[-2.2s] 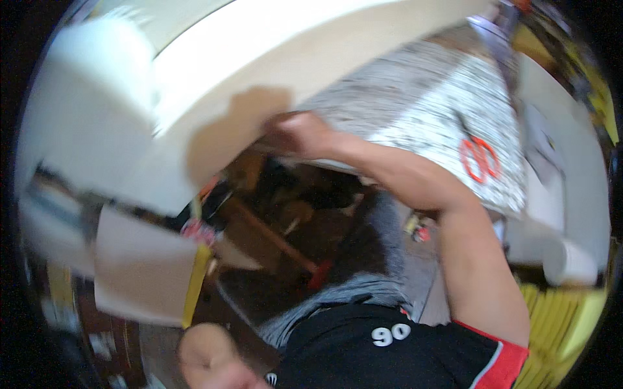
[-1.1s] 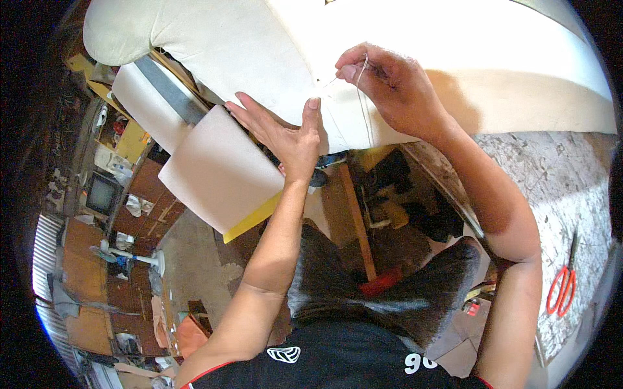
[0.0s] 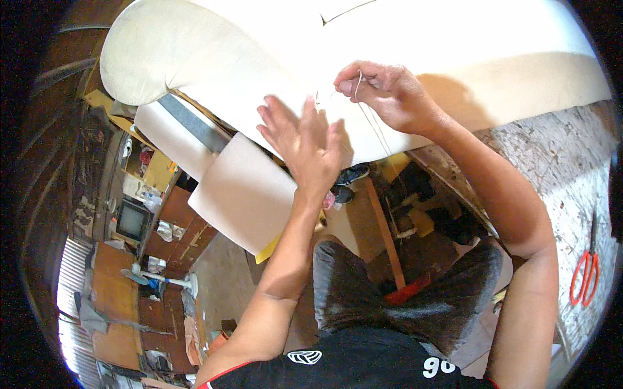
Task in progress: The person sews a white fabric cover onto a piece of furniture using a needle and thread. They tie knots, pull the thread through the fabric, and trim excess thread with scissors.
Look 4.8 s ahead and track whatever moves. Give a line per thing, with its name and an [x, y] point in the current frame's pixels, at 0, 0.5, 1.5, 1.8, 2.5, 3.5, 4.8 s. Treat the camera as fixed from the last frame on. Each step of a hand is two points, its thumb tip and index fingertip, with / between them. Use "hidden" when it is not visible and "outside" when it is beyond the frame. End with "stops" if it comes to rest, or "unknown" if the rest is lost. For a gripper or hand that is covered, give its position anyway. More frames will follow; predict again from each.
curved sewing needle: [329, 96] [320, 102] [319, 113] [318, 116] [320, 113] stops
white sewing thread: [370, 119] [360, 136] [354, 143] [353, 144] [352, 142] [351, 135] [343, 131]
left hand: [338, 125]/[309, 97] [316, 125]/[251, 120] [316, 126]/[257, 118] unknown
right hand: [347, 89]/[341, 86] [340, 101]/[333, 98] [342, 119]/[331, 112] [342, 122]/[330, 114] [340, 119]/[332, 111] [332, 102]/[327, 98] [327, 92]/[327, 103]

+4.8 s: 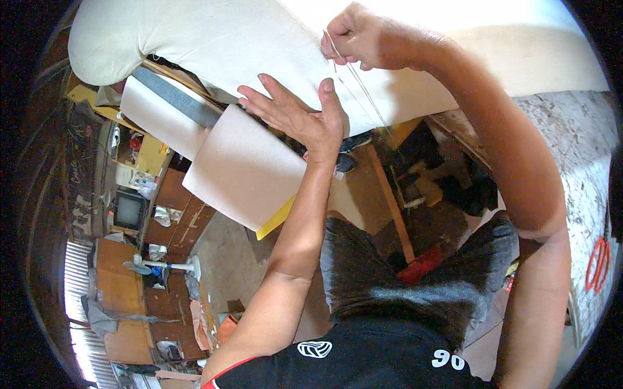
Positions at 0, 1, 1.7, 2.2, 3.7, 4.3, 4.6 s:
curved sewing needle: [333, 64] [353, 79] [349, 75] hidden hidden [371, 277] [370, 279]
white sewing thread: [360, 88] [364, 81] [341, 66] [343, 72] [366, 183] [372, 190] [371, 189]
right hand: [341, 41]/[339, 55] [358, 60]/[352, 55] [362, 67]/[345, 51] [377, 102]/[355, 79] [396, 245]/[386, 225] [386, 283]/[373, 273] [383, 289]/[372, 274]

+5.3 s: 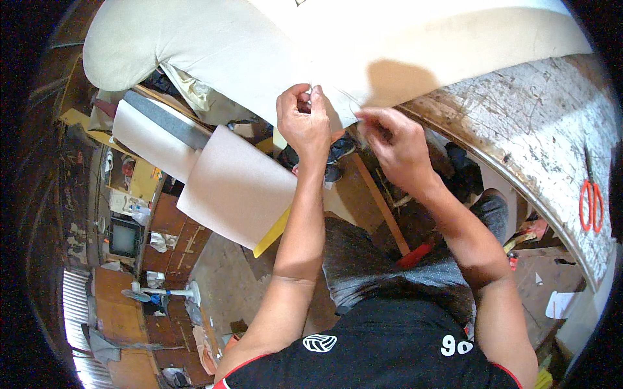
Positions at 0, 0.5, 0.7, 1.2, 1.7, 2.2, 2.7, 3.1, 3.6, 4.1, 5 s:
curved sewing needle: [351, 111] [328, 90] [327, 86] [323, 84] [317, 84] hidden hidden hidden hidden hidden hidden
white sewing thread: [345, 97] [331, 102] [330, 101] [330, 103] [322, 97] [354, 146] [364, 149] [369, 157] [402, 135] [345, 125] [413, 155]
left hand: [317, 91]/[308, 90] [317, 90]/[314, 91] [318, 91]/[314, 92] [319, 91]/[315, 92] [305, 86]/[304, 82] [355, 213]/[354, 210] [391, 245]/[388, 238] [383, 211]/[380, 204] [382, 201]/[379, 192] [326, 100]/[321, 89] [333, 87]/[322, 89]
right hand: [368, 129]/[363, 119] [344, 100]/[344, 94] [341, 96]/[342, 90] [341, 95]/[341, 89] [329, 89]/[328, 82] [368, 161]/[361, 155] [393, 196]/[384, 189] [404, 206]/[398, 201] [440, 174]/[436, 165] [370, 187]/[365, 179] [490, 229]/[487, 229]

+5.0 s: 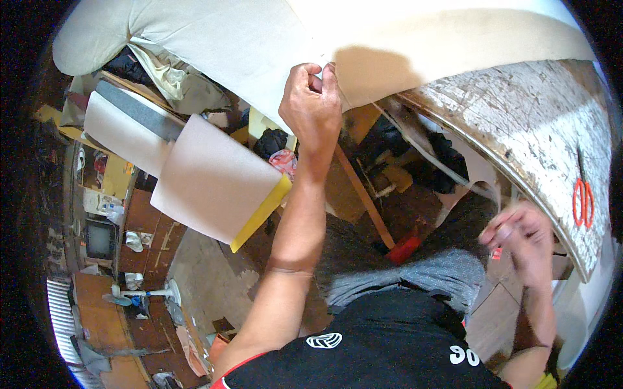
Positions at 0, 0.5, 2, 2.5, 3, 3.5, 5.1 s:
white sewing thread: [423, 148] [331, 63] [330, 84] [334, 85] [332, 87] [332, 87] [323, 52]
left hand: [330, 69]/[318, 71] [327, 69]/[316, 66] [316, 77]/[313, 77] stops
right hand: [500, 226]/[495, 225] [354, 22]/[350, 30] [341, 75]/[341, 74] [342, 73]/[342, 70] [343, 87]/[341, 75] [339, 77]/[341, 74] unknown

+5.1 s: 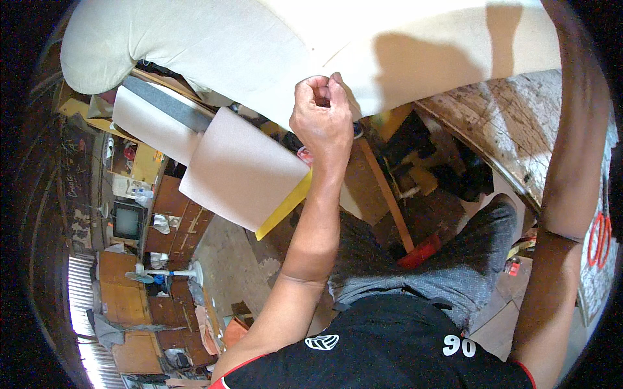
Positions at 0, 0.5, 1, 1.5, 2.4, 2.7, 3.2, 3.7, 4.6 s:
white sewing thread: [336, 54] [330, 65] stops

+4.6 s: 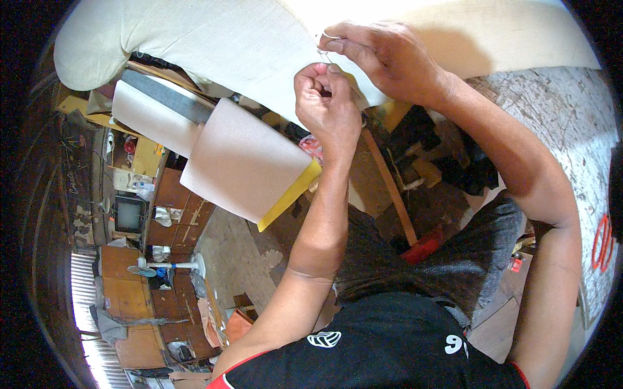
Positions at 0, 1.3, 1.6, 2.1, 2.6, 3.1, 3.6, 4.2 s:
left hand: [335, 67]/[327, 69] [336, 70]/[326, 73] [335, 67]/[327, 72] [337, 66]/[326, 71] [339, 67]/[327, 70] [339, 64]/[329, 69] [339, 67]/[331, 70] [342, 63]/[354, 77]
right hand: [346, 47]/[328, 44] [330, 44]/[326, 31] [331, 40]/[328, 29] [323, 32]/[328, 31] [336, 33]/[323, 28] [324, 30]/[330, 28] [316, 22]/[334, 30] [322, 23]/[329, 35]

